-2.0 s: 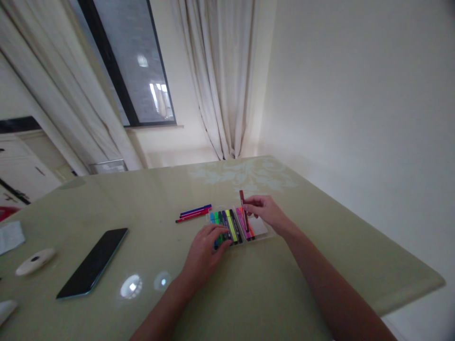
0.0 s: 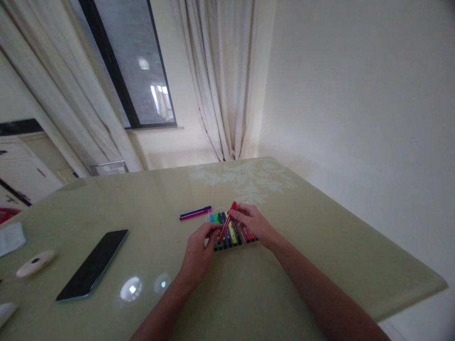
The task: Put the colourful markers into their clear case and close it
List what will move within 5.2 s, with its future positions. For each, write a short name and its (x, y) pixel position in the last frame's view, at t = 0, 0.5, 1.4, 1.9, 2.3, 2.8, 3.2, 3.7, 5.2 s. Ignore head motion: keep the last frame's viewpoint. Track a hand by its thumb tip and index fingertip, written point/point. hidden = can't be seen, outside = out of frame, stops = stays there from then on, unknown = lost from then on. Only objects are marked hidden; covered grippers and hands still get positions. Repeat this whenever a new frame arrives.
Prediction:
red marker: (227, 221) (254, 221) (254, 221) hidden hidden hidden (253, 222) stops
magenta marker: (196, 215) (196, 215) (198, 216) (215, 208) (231, 210) (228, 215) (255, 209) (261, 219) hidden
dark blue marker: (196, 211) (196, 211) (196, 211) (196, 211) (196, 211) (196, 211) (196, 211) (195, 217) (228, 214)
left hand: (219, 230)/(225, 229) (229, 249)/(232, 233) (192, 225)/(193, 217) (210, 214)/(212, 212) (226, 220)/(226, 218) (229, 226)/(224, 223) (198, 217)/(198, 208) (188, 222)/(189, 223) (228, 224)/(225, 221)
right hand: (229, 212)/(228, 215) (250, 212)/(250, 214) (249, 211)/(257, 216) (235, 209)/(234, 215) (230, 212)/(226, 211) (230, 213)/(226, 210) (252, 198)/(246, 199) (255, 210)/(254, 212) (233, 214)/(230, 214)

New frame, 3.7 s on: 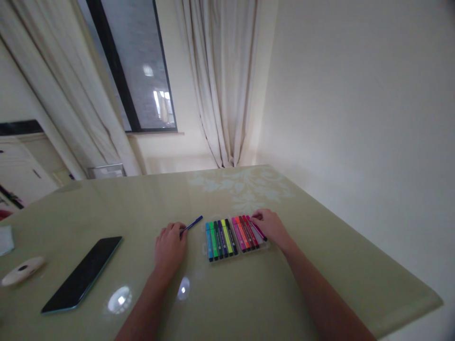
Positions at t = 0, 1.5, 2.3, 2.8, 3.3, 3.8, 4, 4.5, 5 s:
clear plastic marker case: (235, 237) (235, 237) (235, 237) (234, 237) (230, 235) (229, 234) (223, 231) (216, 225) (219, 226)
dark red marker: (247, 232) (247, 232) (247, 232) (247, 232) (247, 232) (241, 229) (233, 226) hidden hidden
red marker: (251, 231) (251, 231) (251, 231) (251, 231) (251, 231) (244, 228) (236, 225) hidden hidden
magenta marker: (257, 228) hidden (254, 231) (254, 231) (254, 231) (248, 227) (239, 224) hidden hidden
dark blue marker: (191, 224) (225, 223) (260, 231) (259, 230) (255, 231) (252, 225) (242, 221) hidden hidden
bunch of light blue and green markers: (212, 241) (212, 241) (212, 241) (212, 241) (212, 241) (207, 232) (208, 223) hidden hidden
left hand: (184, 229)/(184, 230) (224, 233)/(221, 230) (231, 251)/(228, 232) (227, 247)/(223, 230) (209, 230)/(203, 219) (210, 230)/(200, 216) (214, 226)/(206, 215) (220, 234)/(219, 220) (224, 237)/(223, 222)
right hand: (252, 218)/(251, 220) (229, 222)/(227, 222) (257, 225)/(259, 225) (255, 224)/(261, 228) (253, 228)/(254, 231) (244, 221)/(250, 216) (236, 214)/(242, 213) (224, 230)/(219, 215) (225, 233)/(213, 228)

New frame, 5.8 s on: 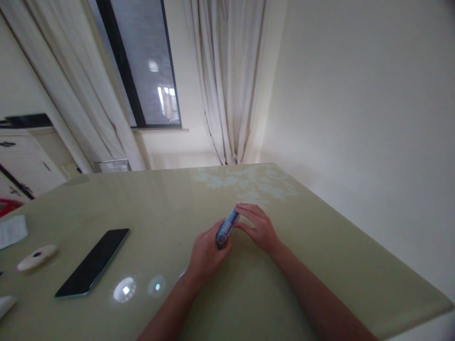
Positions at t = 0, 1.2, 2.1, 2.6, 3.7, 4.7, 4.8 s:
clear plastic marker case: (227, 227) (255, 212) (285, 212) (285, 212) (238, 225) (224, 238) (224, 238)
left hand: (228, 239)/(230, 220) (229, 243)/(226, 220) (223, 242)/(222, 247) (215, 236)/(215, 248) (238, 259)/(223, 222) (227, 251)/(228, 226) (227, 250)/(229, 227)
right hand: (236, 226)/(234, 207) (248, 216)/(247, 208) (239, 218)/(241, 225) (240, 217)/(242, 224) (242, 215)/(244, 215) (226, 243)/(221, 225) (226, 243)/(220, 225)

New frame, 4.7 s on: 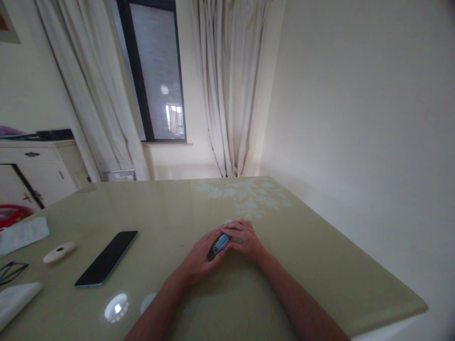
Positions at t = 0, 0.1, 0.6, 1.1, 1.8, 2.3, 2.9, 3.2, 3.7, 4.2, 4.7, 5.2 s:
clear plastic marker case: (223, 241) (223, 241) (221, 242) (220, 242) (224, 235) (226, 233) (237, 241) (243, 246) (248, 249) stops
red marker: hidden hidden hidden hidden hidden hidden (254, 239) (257, 241) (264, 243) stops
magenta marker: hidden hidden hidden hidden hidden hidden (258, 239) (262, 240) (268, 243) stops
dark blue marker: hidden hidden hidden hidden hidden hidden (262, 239) (266, 241) (273, 244) stops
bunch of light blue and green markers: hidden hidden hidden hidden hidden hidden (216, 241) (223, 246) (227, 251) (228, 249) (231, 245) (215, 229)
left hand: (225, 252)/(227, 230) (224, 252)/(227, 231) (223, 251)/(226, 229) (222, 250)/(225, 230) (219, 241)/(225, 231) (220, 237)/(225, 229) (213, 231)/(211, 234) (234, 267)/(230, 244) (233, 270)/(229, 238) (234, 268)/(222, 226) (232, 267)/(222, 228) (210, 240)/(213, 221)
right hand: (224, 246)/(220, 230) (224, 246)/(219, 230) (223, 246)/(219, 230) (223, 247)/(218, 230) (235, 228)/(232, 216) (237, 223)/(234, 212) (258, 221)/(253, 213) (251, 222)/(242, 217) (226, 228)/(224, 233) (225, 227)/(226, 226) (227, 215)/(236, 227) (227, 215)/(223, 222)

